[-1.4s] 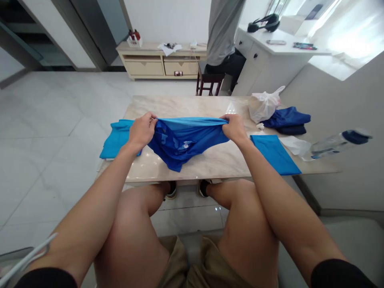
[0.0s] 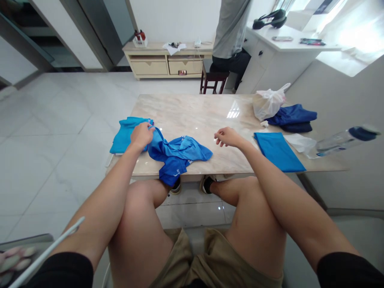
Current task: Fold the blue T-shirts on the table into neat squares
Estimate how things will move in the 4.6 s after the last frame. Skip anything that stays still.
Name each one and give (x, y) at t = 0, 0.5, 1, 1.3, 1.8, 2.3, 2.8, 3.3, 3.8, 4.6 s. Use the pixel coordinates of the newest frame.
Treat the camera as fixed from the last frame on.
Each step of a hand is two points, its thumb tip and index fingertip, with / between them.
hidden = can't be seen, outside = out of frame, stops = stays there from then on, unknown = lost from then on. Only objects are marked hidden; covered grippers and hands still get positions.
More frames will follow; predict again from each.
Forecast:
blue Yantai Marathon T-shirt: (177, 153) (176, 158) (181, 125) (186, 133) (210, 135) (200, 137) (203, 137) (195, 139) (203, 156) (199, 155)
left hand: (155, 130)/(153, 129) (191, 153)/(194, 142) (170, 106)/(168, 111) (152, 121)/(143, 121) (208, 140)/(206, 134) (200, 115)/(194, 123) (203, 128)/(196, 125) (157, 132)/(150, 133) (176, 152)/(174, 145) (168, 136)/(162, 140)
right hand: (215, 136)/(216, 139) (199, 142)/(199, 142) (196, 148)/(199, 146) (215, 116)/(216, 121) (225, 101)/(222, 113) (206, 126)/(208, 130) (218, 111)/(219, 119) (248, 132)/(246, 132) (217, 146)/(213, 141) (230, 135)/(222, 133)

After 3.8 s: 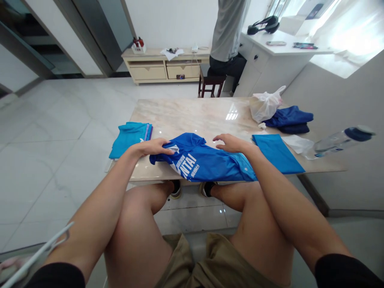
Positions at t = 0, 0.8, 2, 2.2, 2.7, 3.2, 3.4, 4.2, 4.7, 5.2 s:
blue Yantai Marathon T-shirt: (201, 161) (196, 159) (200, 169) (198, 174) (198, 170) (203, 172) (201, 154) (199, 144) (198, 148) (200, 154)
left hand: (175, 158)/(172, 151) (166, 142)/(161, 145) (146, 167)/(144, 168) (127, 167)/(132, 168) (112, 162)/(119, 162) (126, 162)/(128, 171) (139, 132)/(136, 143) (181, 138)/(177, 130) (184, 158)/(180, 147) (183, 161)/(180, 152)
right hand: (215, 150)/(211, 145) (227, 139)/(220, 138) (265, 131)/(255, 133) (273, 141)/(261, 138) (282, 137)/(274, 135) (278, 143)/(272, 142) (252, 112)/(251, 115) (215, 132)/(213, 124) (216, 159)/(216, 149) (222, 158)/(218, 153)

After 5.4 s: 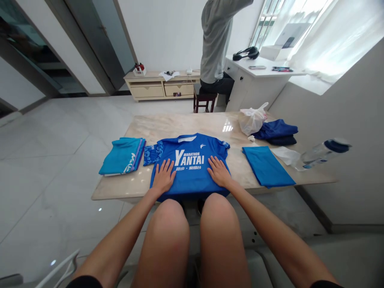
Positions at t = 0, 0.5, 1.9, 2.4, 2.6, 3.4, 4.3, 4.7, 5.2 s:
blue Yantai Marathon T-shirt: (190, 166) (190, 164) (194, 160) (194, 160) (194, 156) (194, 166) (194, 168) (196, 166) (194, 178)
left hand: (174, 171)/(173, 161) (174, 167)/(174, 158) (177, 156)/(177, 149) (178, 157)/(177, 149) (168, 184)/(165, 180) unknown
right hand: (209, 168)/(208, 159) (209, 167)/(209, 157) (212, 157)/(210, 148) (212, 156)/(210, 149) (231, 180)/(227, 174) (232, 208)/(232, 215) (214, 158)/(211, 152) (208, 144)/(211, 136) (210, 162)/(211, 153)

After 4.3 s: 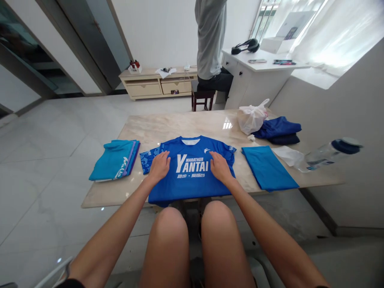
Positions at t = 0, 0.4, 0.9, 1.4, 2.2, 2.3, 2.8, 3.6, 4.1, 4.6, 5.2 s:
blue Yantai Marathon T-shirt: (191, 171) (193, 168) (191, 181) (193, 180) stops
left hand: (169, 158)/(169, 152) (172, 145)/(168, 138) (172, 164)/(168, 155) (183, 158)/(180, 148) (189, 179)/(185, 161) (189, 178)/(185, 161) (192, 183)/(188, 163) (193, 179)/(184, 159) (192, 177)/(183, 158) (191, 177)/(184, 158) (188, 180)/(180, 158)
right hand: (212, 160)/(209, 153) (206, 144)/(209, 136) (207, 164)/(209, 154) (200, 157)/(202, 147) (222, 153)/(218, 151) (223, 150)/(219, 149) (233, 153)/(234, 153) (239, 155)/(243, 158) (241, 161)/(251, 166) (244, 159)/(249, 164) (247, 163)/(250, 164)

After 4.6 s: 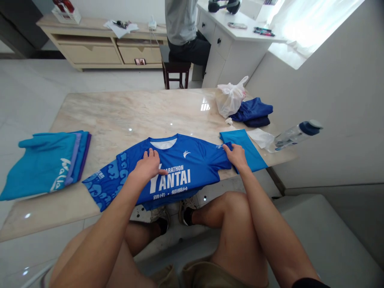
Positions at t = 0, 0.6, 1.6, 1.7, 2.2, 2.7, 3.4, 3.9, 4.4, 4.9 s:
blue Yantai Marathon T-shirt: (168, 170) (171, 172) (168, 176) (168, 174) (169, 167) (168, 162) (165, 160) (163, 163) (167, 161) (168, 161)
left hand: (165, 172)/(156, 150) (163, 176)/(151, 150) (159, 167)/(149, 152) (155, 167)/(147, 155) (152, 151)/(147, 140) unknown
right hand: (221, 146)/(226, 150) (225, 150)/(227, 151) (186, 162)/(185, 149) (185, 162)/(186, 149) (181, 148)/(183, 137) (178, 134)/(180, 125) (181, 174)/(182, 162) (174, 154)/(177, 152) (190, 138)/(189, 140) (195, 139)/(194, 141)

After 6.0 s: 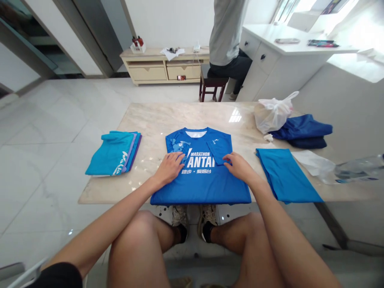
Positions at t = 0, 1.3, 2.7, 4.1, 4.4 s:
left hand: (182, 161)/(184, 154) (175, 142)/(179, 142) (150, 174)/(151, 177) stops
right hand: (226, 162)/(223, 159) (220, 160)/(219, 158) (247, 170)/(245, 176) (246, 166)/(244, 171) (246, 166)/(244, 171)

